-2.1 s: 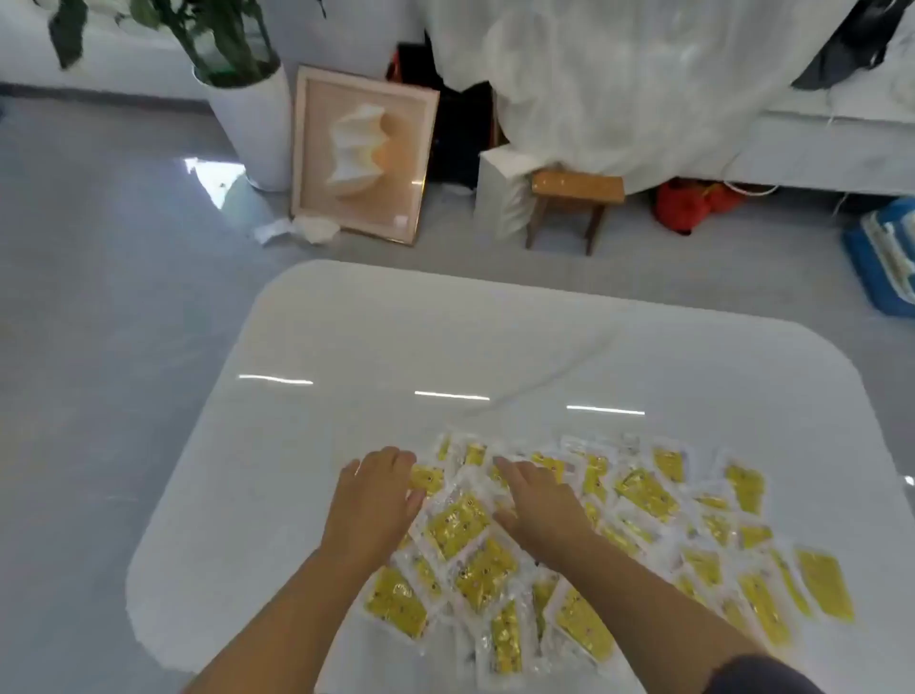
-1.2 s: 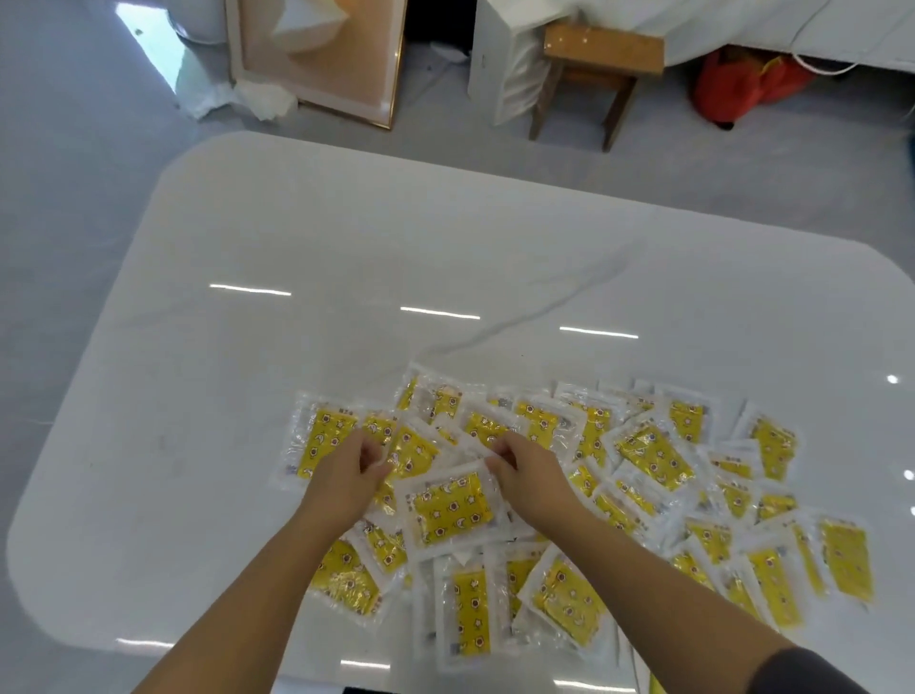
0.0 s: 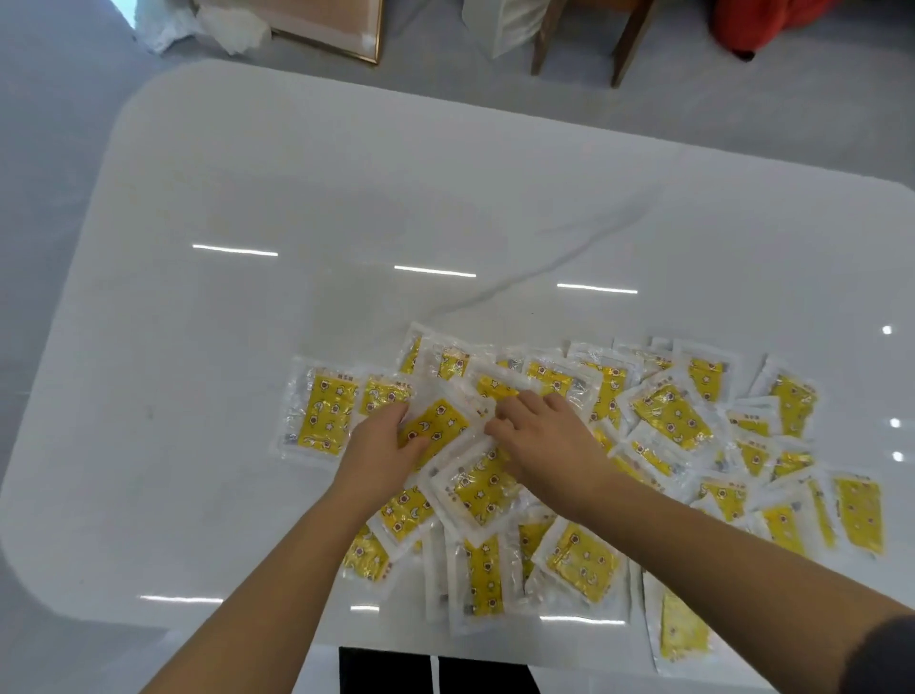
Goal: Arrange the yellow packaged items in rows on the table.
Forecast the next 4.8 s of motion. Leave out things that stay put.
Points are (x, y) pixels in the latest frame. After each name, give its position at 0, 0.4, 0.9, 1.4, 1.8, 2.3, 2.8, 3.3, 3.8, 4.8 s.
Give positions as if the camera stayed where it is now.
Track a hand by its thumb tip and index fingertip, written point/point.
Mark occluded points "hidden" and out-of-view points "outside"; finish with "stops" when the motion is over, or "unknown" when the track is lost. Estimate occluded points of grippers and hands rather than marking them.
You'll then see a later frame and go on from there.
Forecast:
yellow packet in clear wrapper: (435, 426) (366, 415) (273, 326) (258, 138) (225, 123) (230, 135) stops
yellow packet in clear wrapper: hidden (409, 430) (327, 325) (301, 144) (289, 137) stops
yellow packet in clear wrapper: hidden hidden (413, 324) (351, 149) stops
yellow packet in clear wrapper: (483, 486) (472, 491) (462, 329) (385, 155) (412, 145) (411, 156) stops
yellow packet in clear wrapper: hidden hidden hidden hidden hidden hidden (455, 374) (477, 371) (488, 355) (477, 358)
yellow packet in clear wrapper: hidden hidden hidden hidden hidden hidden hidden hidden (527, 306) (513, 266)
left hand: (427, 433)/(423, 419) (367, 417)/(361, 399) (280, 330)/(276, 317) (265, 147)/(258, 141) (227, 126)/(206, 124) (311, 307)/(290, 281) (343, 395)/(301, 379) (333, 370)/(328, 374) (381, 390)/(353, 365) (387, 386)/(379, 382)
right hand: (525, 466)/(503, 435) (528, 502)/(478, 442) (452, 332)/(454, 321) (379, 163)/(393, 162) (412, 151)/(430, 148) (424, 321)/(434, 290) (449, 374)/(469, 336) (495, 364)/(510, 376) (532, 331)/(544, 317) (467, 354)/(502, 359)

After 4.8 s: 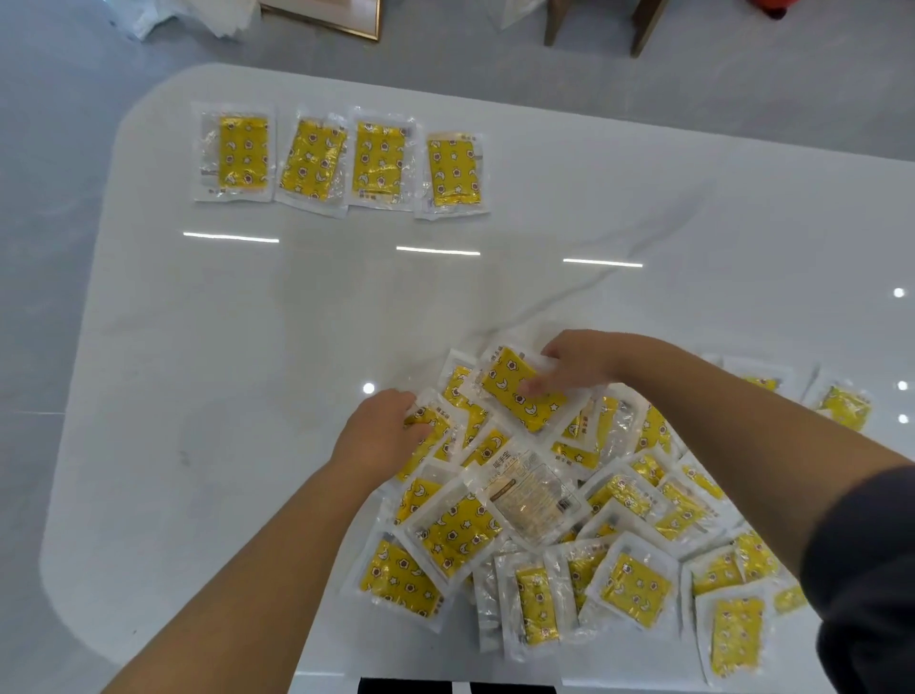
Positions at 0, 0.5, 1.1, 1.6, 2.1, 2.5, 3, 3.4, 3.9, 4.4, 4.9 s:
yellow packet in clear wrapper: hidden (359, 337) (365, 166) (339, 168) stops
yellow packet in clear wrapper: (425, 434) (398, 353) (396, 187) (388, 175) stops
yellow packet in clear wrapper: (522, 388) (513, 296) (478, 167) stops
yellow packet in clear wrapper: (560, 292) (553, 270) (519, 160) (536, 182) stops
yellow packet in clear wrapper: hidden (462, 406) (462, 406) (462, 406) (473, 393) (461, 392) (404, 462) (424, 490) (422, 485) (417, 485) (419, 495)
yellow packet in clear wrapper: hidden hidden hidden hidden (461, 533) (461, 533) (461, 533) (461, 522) (462, 521) (456, 516) (443, 533)
yellow packet in clear wrapper: hidden (585, 425) (585, 425) (585, 425) (582, 419) (576, 432) (591, 428) (559, 475) (545, 481) (526, 480) (515, 473)
left hand: (427, 419)/(417, 412) (365, 313)/(364, 314) (369, 132)/(361, 139) (343, 174)/(301, 134) (492, 407)/(437, 364) (468, 405)/(442, 394) (416, 468)/(417, 457) (455, 536)/(447, 501) (446, 522)/(447, 497) (441, 520)/(438, 524) (417, 505)/(417, 491)
right hand: (513, 387)/(547, 386) (524, 312)/(524, 282) (500, 155)/(504, 163) (561, 214)/(580, 187) (573, 410)/(588, 361) (589, 462)/(556, 401) (610, 422)/(596, 417) (558, 476)/(566, 474) (554, 484)/(565, 491) (533, 487)/(540, 468) (519, 482)/(526, 455)

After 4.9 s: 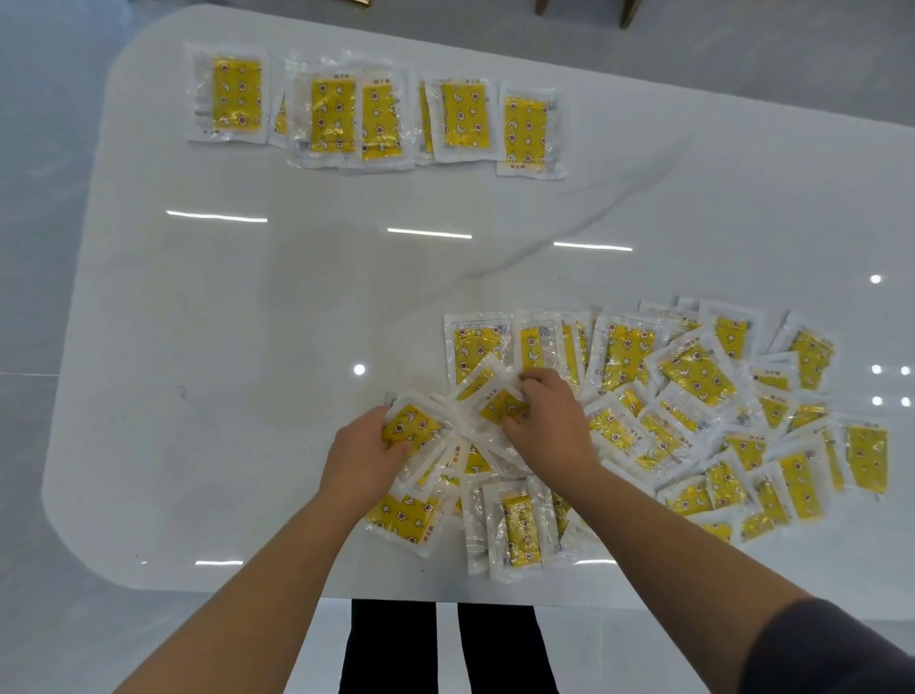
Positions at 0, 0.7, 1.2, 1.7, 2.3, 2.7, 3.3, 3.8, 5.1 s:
yellow packet in clear wrapper: (410, 428) (408, 425) (376, 396) (333, 406) (333, 383) (384, 244) (483, 107) (451, 100) (446, 103)
yellow packet in clear wrapper: (433, 461) (434, 458) (418, 405) (379, 407) (382, 384) (435, 242) (518, 129) (525, 123) (525, 123)
yellow packet in clear wrapper: (502, 408) (492, 400) (532, 312) (467, 386) (476, 373) (544, 218) (599, 132) (632, 140) (625, 137)
yellow packet in clear wrapper: hidden hidden hidden hidden hidden (488, 207) (546, 132) (575, 135) (575, 135)
yellow packet in clear wrapper: hidden hidden (425, 436) (425, 436) (425, 436) (425, 436) (425, 436) (425, 436) (414, 419)
left hand: (408, 436)/(409, 423) (410, 432)/(411, 417) (383, 397)/(378, 390) (345, 403)/(335, 396) (345, 377)/(337, 369) (397, 244)/(388, 234) (488, 107)/(458, 103) (501, 118)/(492, 107) (408, 429)/(391, 416)
right hand: (506, 414)/(513, 392) (496, 404)/(505, 398) (543, 319)/(554, 319) (478, 382)/(477, 373) (487, 371)/(495, 371) (533, 208)/(539, 202) (586, 114)/(599, 123) (642, 136)/(652, 124) (482, 439)/(480, 405)

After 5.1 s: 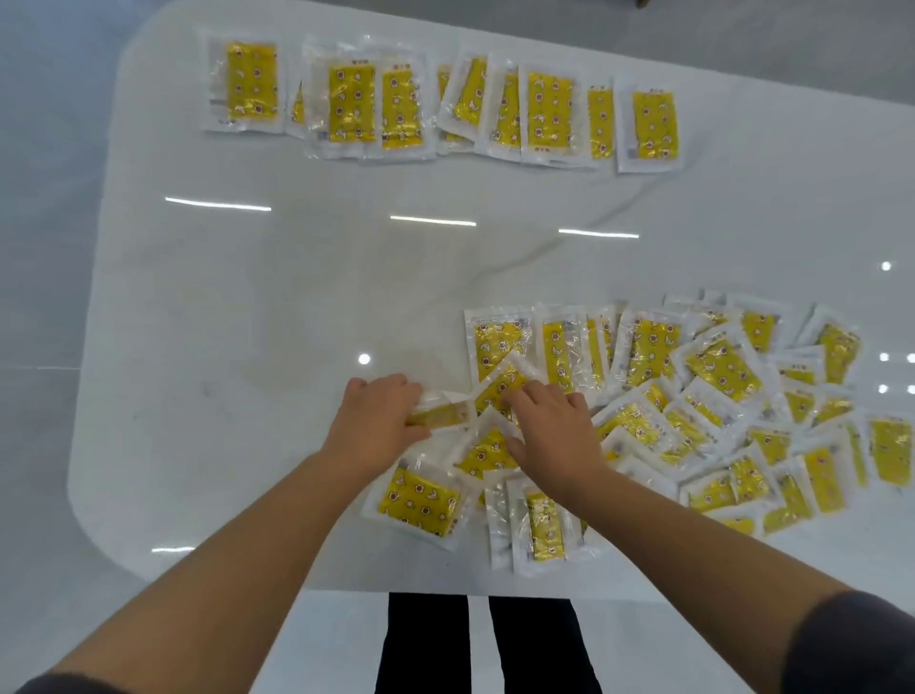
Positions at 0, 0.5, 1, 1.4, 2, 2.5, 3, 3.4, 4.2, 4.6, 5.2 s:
yellow packet in clear wrapper: (439, 415) (441, 499) (422, 470) (406, 439) (410, 428) (401, 412) (358, 340) (337, 335) (521, 96) (502, 90) (470, 102)
yellow packet in clear wrapper: (419, 501) (423, 520) (410, 499) (404, 474) (406, 466) (407, 453) (396, 367) (385, 336) (564, 112) (555, 116) (555, 116)
yellow packet in clear wrapper: (502, 388) (508, 375) (520, 379) hidden hidden hidden (487, 323) (476, 325) (648, 110) (658, 108) (708, 119)
yellow packet in clear wrapper: (486, 452) (486, 452) (486, 452) (499, 450) (490, 445) (484, 423) (453, 346) (431, 342) (608, 117) (611, 122) (618, 123)
left hand: (432, 425)/(416, 413) (403, 500)/(416, 484) (405, 456)/(417, 442) (395, 437)/(391, 431) (397, 422)/(396, 422) (390, 419)/(382, 415) (367, 359)/(368, 347) (358, 335)/(349, 323) (545, 103)/(533, 96) (514, 98)/(503, 108) (461, 100)/(460, 102)
right hand: (506, 434)/(504, 401) (519, 458)/(491, 428) (502, 435)/(480, 429) (495, 430)/(481, 410) (503, 417)/(488, 414) (501, 399)/(485, 393) (478, 324)/(485, 314) (466, 316)/(470, 308) (649, 94)/(652, 97) (661, 97)/(668, 96) (679, 132)/(691, 99)

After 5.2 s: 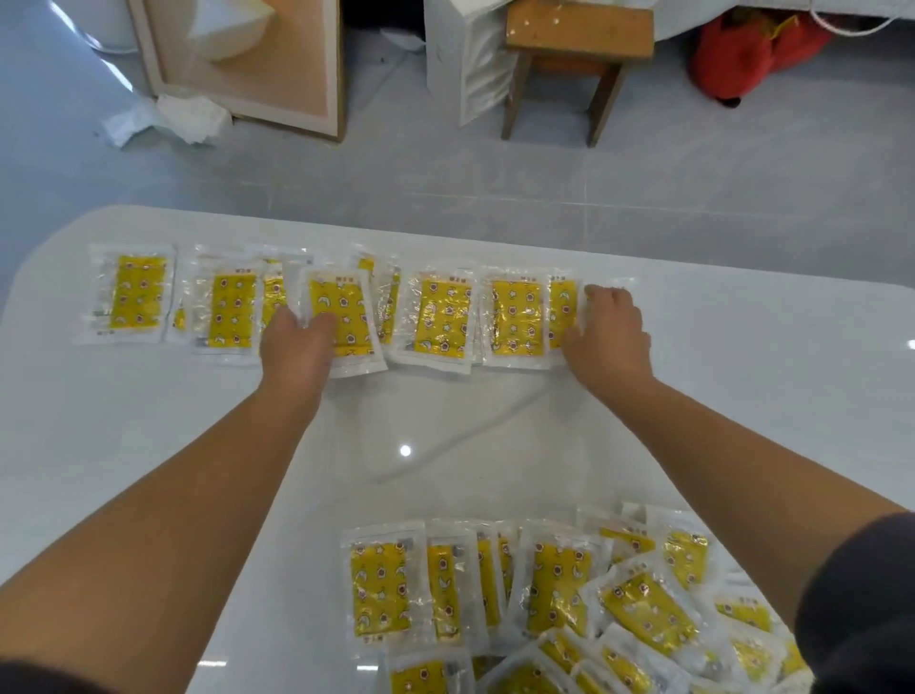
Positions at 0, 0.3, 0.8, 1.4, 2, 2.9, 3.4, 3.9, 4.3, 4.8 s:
yellow packet in clear wrapper: (340, 315) (313, 290) stops
yellow packet in clear wrapper: (380, 588) (380, 588) (380, 588) (388, 632) (361, 626) outside outside outside outside (318, 592)
yellow packet in clear wrapper: outside outside outside outside outside outside outside outside outside (359, 651)
yellow packet in clear wrapper: (445, 590) (445, 590) (445, 590) (445, 590) (414, 569) (409, 619) (508, 660) outside (513, 666) (418, 597)
yellow packet in clear wrapper: hidden hidden (481, 581) (465, 567) (449, 554) (461, 631) (505, 653) (549, 675) (563, 644) (475, 583)
left hand: (328, 316)/(323, 321) (295, 290)/(277, 284) (360, 465)/(358, 428) (421, 582)/(429, 506) (377, 559)/(363, 562) (391, 644)/(388, 592) outside outside (421, 682)/(406, 677) (321, 575)/(324, 552)
right hand: (576, 328)/(590, 290) (482, 346)/(476, 297) (468, 441)/(456, 390) (463, 587)/(470, 514) (444, 564)/(456, 503) (414, 658)/(431, 621) (508, 629)/(521, 619) (505, 669)/(512, 671) (514, 644)/(514, 622) (410, 588)/(432, 554)

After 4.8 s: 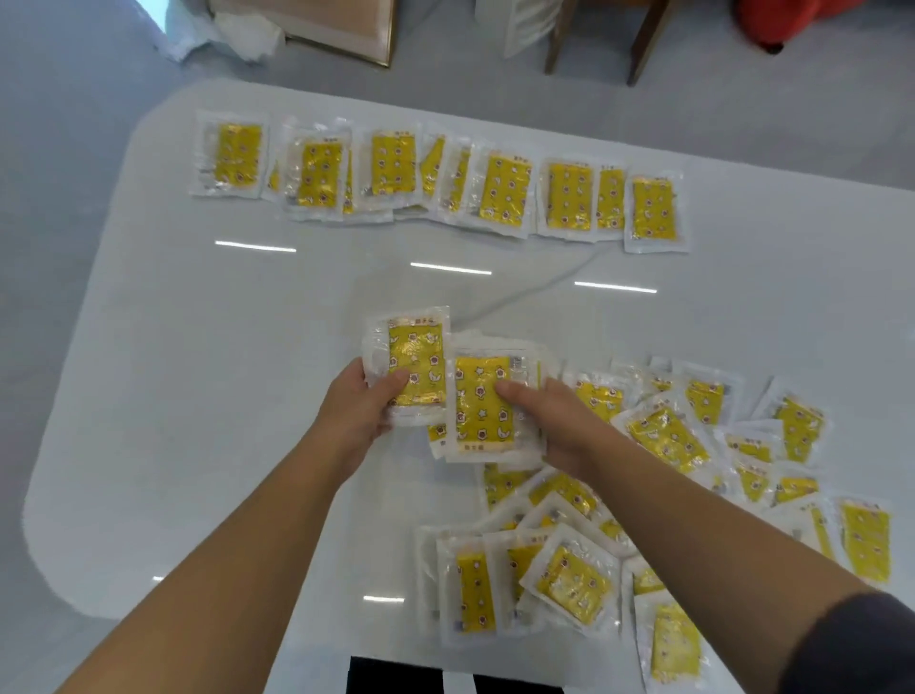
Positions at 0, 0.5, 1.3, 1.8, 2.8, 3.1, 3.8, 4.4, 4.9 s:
yellow packet in clear wrapper: (416, 363) (262, 191) (227, 147) (208, 129) (234, 155) stops
yellow packet in clear wrapper: (437, 431) (314, 204) (284, 152) (270, 130) (277, 167) stops
yellow packet in clear wrapper: (483, 399) (352, 236) (355, 159) stops
yellow packet in clear wrapper: (538, 375) (393, 209) (393, 128) (426, 168) (437, 175) stops
yellow packet in clear wrapper: (523, 401) (523, 401) (523, 401) (523, 401) (527, 410) (532, 411) (529, 441) (559, 471) (548, 491)
yellow packet in clear wrapper: (595, 405) (595, 405) (595, 405) (595, 405) (588, 412) (588, 415) (571, 396) (566, 408) (545, 431)
left hand: (407, 373)/(407, 360) (269, 221)/(269, 201) (226, 164)/(203, 162) (301, 192)/(304, 140) (518, 417)/(482, 397) (536, 409)/(507, 419) (520, 430)/(519, 431) (479, 516)/(461, 503) (470, 558)/(445, 519)
right hand: (483, 379)/(491, 379) (357, 224)/(363, 220) (369, 127)/(394, 144) (444, 163)/(474, 148) (591, 421)/(601, 366) (596, 401)/(605, 360) (588, 368)/(581, 375) (558, 458)/(559, 448) (543, 477)/(539, 460)

